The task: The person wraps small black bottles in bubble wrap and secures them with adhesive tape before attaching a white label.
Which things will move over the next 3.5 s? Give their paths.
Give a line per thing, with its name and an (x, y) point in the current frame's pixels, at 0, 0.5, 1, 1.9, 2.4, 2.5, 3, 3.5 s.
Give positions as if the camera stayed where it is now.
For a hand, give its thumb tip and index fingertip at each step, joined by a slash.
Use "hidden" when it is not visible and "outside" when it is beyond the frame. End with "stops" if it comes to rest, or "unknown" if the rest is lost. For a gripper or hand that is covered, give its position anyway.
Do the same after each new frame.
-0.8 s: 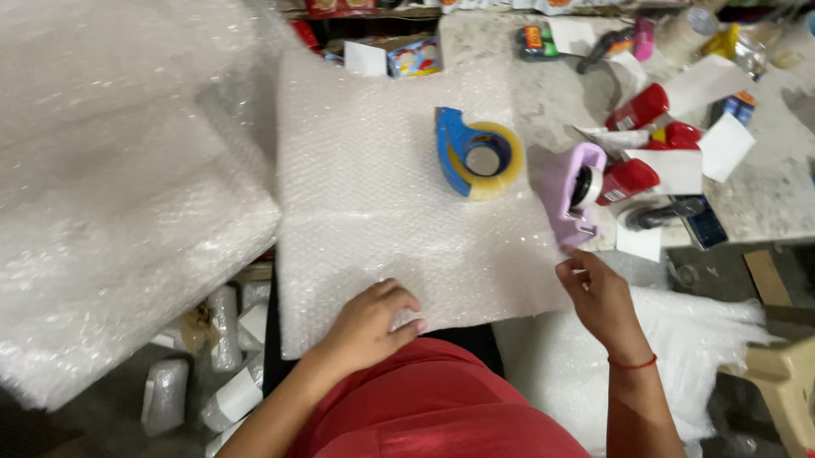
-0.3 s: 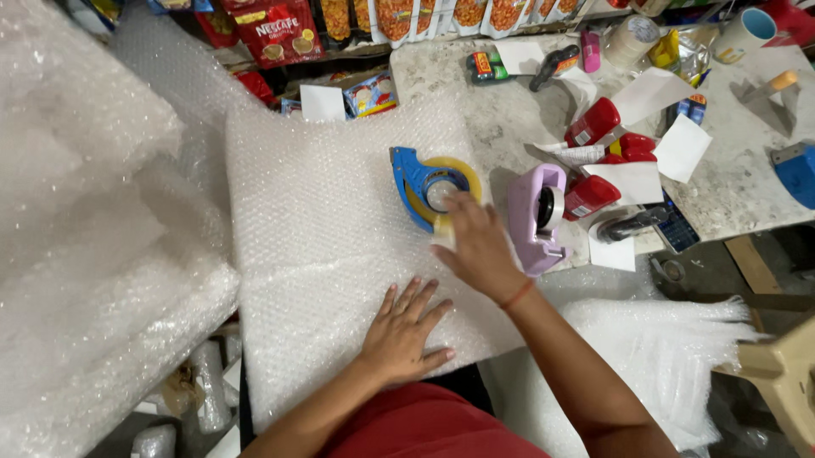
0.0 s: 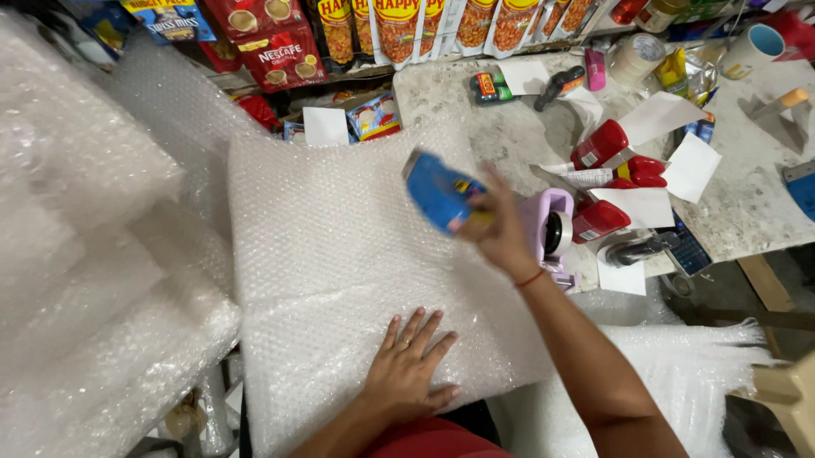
blue packing tape dispenser: (448, 195) (506, 146) (506, 165) stops
left hand: (459, 390)/(451, 333) (458, 383)/(450, 329) (466, 406)/(454, 360) (545, 319)/(519, 313) (498, 292)/(498, 296) (459, 294)/(457, 297) (335, 334)/(329, 332) (293, 372)/(294, 312)
right hand: (449, 227)/(484, 164) (491, 171)/(517, 122) (568, 267)/(580, 252) (574, 335)/(579, 319) (562, 324)/(556, 323) (544, 325)/(539, 317) (414, 261)/(416, 233) (403, 226)/(418, 183)

